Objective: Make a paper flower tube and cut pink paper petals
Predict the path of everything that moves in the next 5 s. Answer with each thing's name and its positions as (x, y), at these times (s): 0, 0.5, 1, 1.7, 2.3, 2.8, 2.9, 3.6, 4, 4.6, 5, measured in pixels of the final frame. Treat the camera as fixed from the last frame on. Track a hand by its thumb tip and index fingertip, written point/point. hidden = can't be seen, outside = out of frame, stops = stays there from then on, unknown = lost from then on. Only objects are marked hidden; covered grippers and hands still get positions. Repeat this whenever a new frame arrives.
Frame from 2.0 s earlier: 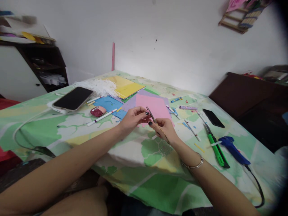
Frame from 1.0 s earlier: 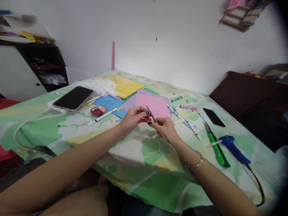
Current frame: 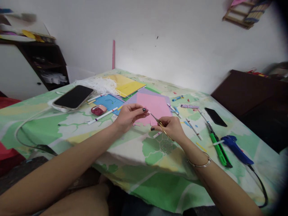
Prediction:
gold-handled scissors: (159, 122) (160, 122) (160, 122) (161, 122) (161, 122) (160, 122) (160, 122) (160, 122) (163, 123) (162, 137) (161, 140)
small pink paper piece: (147, 110) (147, 111) (147, 111) (147, 111) (146, 111) (146, 112) (146, 112) (146, 112) (144, 113) (140, 134) (141, 138)
left hand: (147, 110)/(145, 109) (147, 110)/(145, 109) (147, 111)/(146, 110) (147, 111)/(146, 110) (147, 111)/(146, 111) (147, 110)/(145, 111) (147, 110)/(145, 111) (147, 111)/(146, 112) (144, 114)/(144, 114) (141, 135)/(142, 135) (141, 139)/(142, 138)
right hand: (151, 127)/(162, 130) (151, 127)/(163, 129) (151, 127)/(163, 128) (152, 127)/(164, 128) (152, 127)/(164, 128) (153, 127)/(162, 126) (153, 127)/(162, 126) (152, 127)/(164, 128) (157, 128)/(164, 131) (161, 146)/(166, 146) (161, 150)/(166, 149)

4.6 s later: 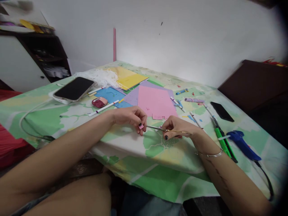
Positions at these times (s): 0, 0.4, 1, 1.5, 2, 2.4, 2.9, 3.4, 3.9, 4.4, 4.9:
gold-handled scissors: (164, 130) (163, 133) (162, 134) (163, 134) (162, 134) (162, 133) (167, 126) (161, 114) stops
small pink paper piece: (141, 127) (142, 130) (142, 131) (142, 131) (142, 131) (142, 131) (145, 118) (153, 107) stops
left hand: (142, 127)/(143, 128) (143, 132)/(143, 131) (142, 132)/(143, 131) (142, 132)/(143, 131) (142, 133)/(143, 131) (143, 132)/(143, 131) (147, 118)/(147, 117) (154, 104)/(152, 104) stops
right hand: (163, 139)/(168, 139) (163, 143)/(168, 143) (162, 144)/(167, 143) (163, 145)/(167, 143) (162, 145)/(168, 143) (163, 146)/(168, 142) (164, 134)/(171, 133) (154, 117)/(158, 120) (153, 117)/(158, 121) stops

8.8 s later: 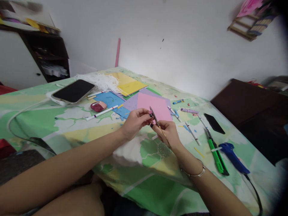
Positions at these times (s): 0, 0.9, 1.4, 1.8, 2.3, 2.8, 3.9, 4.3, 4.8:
left hand: (154, 116)/(151, 115) (152, 115)/(150, 114) (151, 114)/(150, 113) (150, 113)/(149, 113) (150, 112)/(149, 112) (150, 112)/(149, 112) (151, 114)/(150, 114) stops

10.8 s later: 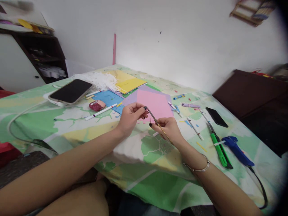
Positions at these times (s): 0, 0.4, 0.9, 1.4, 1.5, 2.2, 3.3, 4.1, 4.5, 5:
gold-handled scissors: (157, 122) (160, 120) (162, 124) (163, 125) (162, 126) (160, 125) (161, 125) (161, 125) (162, 124) (165, 131)
small pink paper piece: (147, 109) (146, 108) (147, 112) (145, 112) (145, 113) (145, 114) (146, 114) (146, 115) (146, 114) (146, 121)
left hand: (147, 108)/(146, 109) (147, 107)/(145, 108) (148, 111)/(147, 110) (145, 113)/(146, 109) (145, 113)/(146, 109) (146, 113)/(145, 110) (147, 113)/(145, 111) (147, 114)/(146, 111) (147, 113)/(145, 110) (145, 122)/(150, 117)
right hand: (150, 124)/(160, 131) (152, 122)/(162, 128) (156, 127)/(159, 129) (157, 129)/(163, 133) (156, 130)/(163, 133) (155, 130)/(161, 133) (155, 130)/(161, 133) (156, 131)/(163, 133) (157, 130)/(166, 133) (162, 139)/(167, 140)

